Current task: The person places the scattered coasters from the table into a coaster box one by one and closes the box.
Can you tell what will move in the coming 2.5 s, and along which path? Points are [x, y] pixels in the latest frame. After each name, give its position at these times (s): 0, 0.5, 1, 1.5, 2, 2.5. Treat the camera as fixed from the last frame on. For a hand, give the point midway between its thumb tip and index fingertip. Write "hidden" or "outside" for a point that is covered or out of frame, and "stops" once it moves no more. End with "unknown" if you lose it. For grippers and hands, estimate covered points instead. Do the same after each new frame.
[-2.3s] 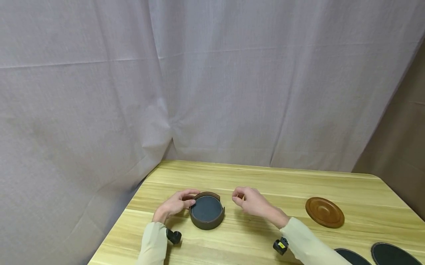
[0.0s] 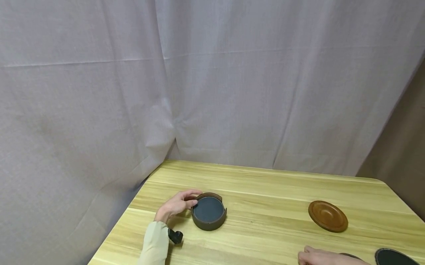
round black leather coaster: hidden hidden [302, 261] [295, 255] [281, 249] [266, 234]
right hand: outside [314, 260] [311, 257] [298, 239] [288, 228] [275, 214]

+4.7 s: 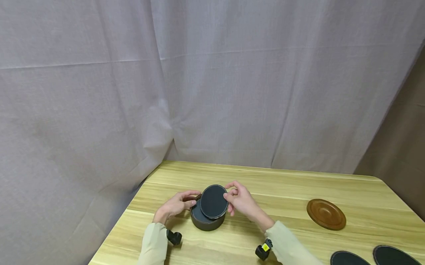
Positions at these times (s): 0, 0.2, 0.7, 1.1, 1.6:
round black leather coaster: [214, 202] [211, 203] [207, 207] stops
right hand: [230, 191] [227, 193] [223, 197] [230, 195] [246, 197]

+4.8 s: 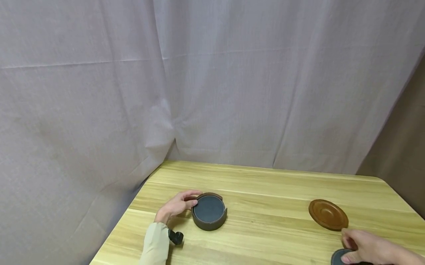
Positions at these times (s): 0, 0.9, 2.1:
round black leather coaster: [347, 258] [342, 253] [278, 225]
right hand: [352, 250] [331, 235] [278, 205]

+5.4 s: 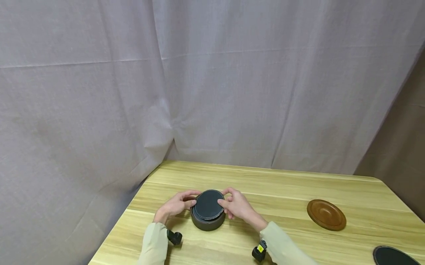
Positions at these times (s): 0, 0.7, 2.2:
right hand: [226, 198] [227, 199] [288, 209]

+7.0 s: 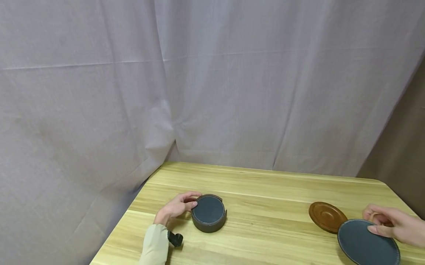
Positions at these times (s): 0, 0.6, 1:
round black leather coaster: hidden [346, 235] [330, 223]

